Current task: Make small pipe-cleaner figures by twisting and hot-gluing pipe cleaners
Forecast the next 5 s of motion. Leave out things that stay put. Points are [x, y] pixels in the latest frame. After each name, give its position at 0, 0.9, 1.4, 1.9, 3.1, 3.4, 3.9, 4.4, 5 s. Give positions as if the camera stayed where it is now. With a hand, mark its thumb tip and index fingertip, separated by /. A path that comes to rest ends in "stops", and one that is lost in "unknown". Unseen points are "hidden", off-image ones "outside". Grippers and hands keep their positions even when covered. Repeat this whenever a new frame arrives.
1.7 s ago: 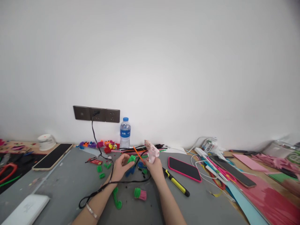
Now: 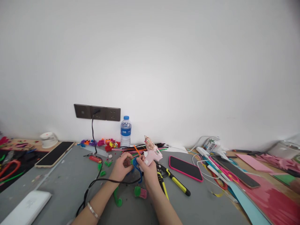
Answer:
pink hot glue gun: [152, 153] [151, 149] [139, 156] stops
green pipe-cleaner coil: [133, 162] [127, 152] [121, 150] stops
left hand: [133, 164]/[133, 161] [128, 155]/[127, 152] [123, 152]/[121, 148] stops
right hand: [137, 158]/[143, 162] [146, 153]/[142, 152] [135, 159]/[131, 166] [136, 158]/[134, 165] [136, 159]/[135, 166] [136, 159]/[135, 166] [134, 161]/[134, 169] [135, 160]/[135, 166] [135, 159]/[136, 167]

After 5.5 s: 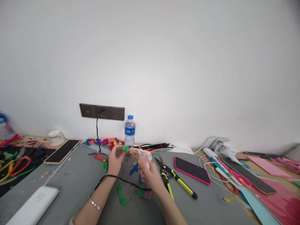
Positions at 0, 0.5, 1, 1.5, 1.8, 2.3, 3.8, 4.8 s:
pink hot glue gun: [143, 156] [147, 154] [146, 155] [146, 155] [150, 153] [84, 171] [67, 171] [67, 171]
green pipe-cleaner coil: [125, 148] [126, 149] [127, 149] [126, 149] [127, 149] [133, 152] hidden [135, 153]
blue pipe-cleaner coil with tail: hidden [140, 167] [140, 167] [140, 167] [140, 167] [140, 167] [140, 167] [148, 159]
left hand: [127, 150]/[124, 148] [128, 151]/[125, 149] [128, 152]/[125, 148] [128, 152]/[125, 148] [128, 151]/[125, 148] [134, 155]/[132, 152] unknown
right hand: [139, 160]/[140, 167] [143, 158]/[143, 165] [142, 158]/[141, 166] [142, 158]/[142, 165] [145, 156]/[143, 158] [91, 191]/[93, 169] [116, 161]/[117, 169] [148, 155]/[150, 158]

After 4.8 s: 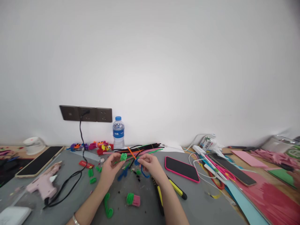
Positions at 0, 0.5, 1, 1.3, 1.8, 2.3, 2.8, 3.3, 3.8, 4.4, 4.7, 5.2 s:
blue pipe-cleaner coil with tail: [137, 162] [136, 158] [131, 159] [129, 160] [127, 162] [127, 161] [127, 159] [129, 163] [130, 165] [132, 164] stops
right hand: [137, 159]/[140, 161] [138, 155]/[140, 160] [134, 157]/[135, 157] [133, 158]/[135, 159] [130, 158]/[131, 162] [129, 158]/[131, 161] [130, 156]/[134, 160] [131, 158]/[133, 157] [130, 161]/[132, 160] [132, 157]/[134, 158] [132, 156]/[133, 156] [132, 158]/[131, 156]

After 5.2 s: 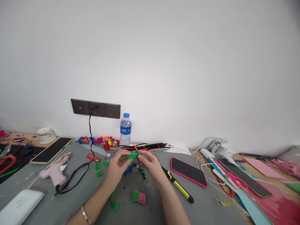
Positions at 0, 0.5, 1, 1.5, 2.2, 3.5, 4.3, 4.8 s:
green pipe-cleaner coil: [134, 155] [134, 156] [134, 156] [134, 157] [133, 170] stops
blue pipe-cleaner coil with tail: [138, 160] [139, 160] [140, 161] [139, 161] [135, 176] [136, 181] [134, 177] [135, 178]
left hand: [130, 159]/[130, 156] [131, 159]/[132, 155] [132, 160]/[133, 157] [131, 159]/[132, 156] [135, 163]/[134, 165] [139, 177]/[140, 175] [135, 171]/[138, 170] [135, 172]/[138, 173]
right hand: [139, 155]/[137, 153] [139, 155]/[137, 154] [139, 156]/[137, 155] [140, 156]/[138, 157] [149, 149]/[148, 162] [145, 151]/[146, 160] [149, 150]/[150, 156] [148, 150]/[148, 155]

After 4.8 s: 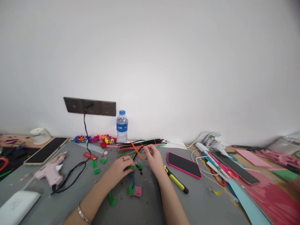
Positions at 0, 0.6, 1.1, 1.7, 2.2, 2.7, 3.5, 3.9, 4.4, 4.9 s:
green pipe-cleaner coil: [132, 167] [130, 159] [128, 157] [132, 175] [130, 166] [128, 159] [126, 161] stops
blue pipe-cleaner coil with tail: [132, 174] [130, 162] [129, 160] [136, 184] [129, 173] [127, 163] [128, 162] stops
left hand: [132, 168]/[135, 169] [130, 154]/[130, 155] [127, 153]/[127, 155] [136, 175]/[137, 177] [132, 157]/[130, 163] [128, 153]/[129, 156] [129, 153]/[130, 157] [126, 152]/[126, 154] [126, 152]/[125, 155] [127, 153]/[126, 157]
right hand: [144, 146]/[145, 151] [148, 145]/[148, 150] [147, 145]/[148, 150] [146, 146]/[146, 151] [149, 145]/[150, 150] [148, 145]/[149, 150] [147, 145]/[148, 150] [133, 157]/[132, 156] [133, 159]/[132, 159] [132, 158]/[133, 161]

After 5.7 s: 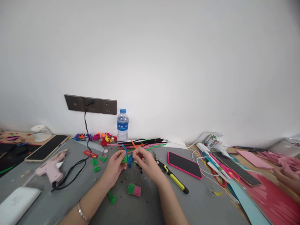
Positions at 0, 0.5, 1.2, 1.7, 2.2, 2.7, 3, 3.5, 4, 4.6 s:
green pipe-cleaner coil: [125, 159] [125, 159] [125, 159] [126, 163] [127, 168] [129, 161] [132, 160] [135, 167] [134, 170] [134, 167]
blue pipe-cleaner coil with tail: [130, 159] [130, 159] [130, 159] [127, 161] [131, 167] [132, 157] [137, 159] [136, 171] hidden hidden
left hand: [128, 151]/[127, 155] [127, 151]/[127, 155] [128, 151]/[127, 155] [129, 152]/[129, 156] [135, 156]/[132, 162] [130, 152]/[134, 158] [132, 154]/[135, 156] [135, 160]/[137, 163] [139, 173]/[142, 169] [136, 169]/[139, 167]
right hand: [134, 155]/[134, 158] [134, 156]/[135, 156] [138, 151]/[138, 155] [155, 141]/[154, 147] [134, 154]/[132, 157] [137, 149]/[140, 152] [143, 146]/[144, 149] [149, 143]/[149, 145] stops

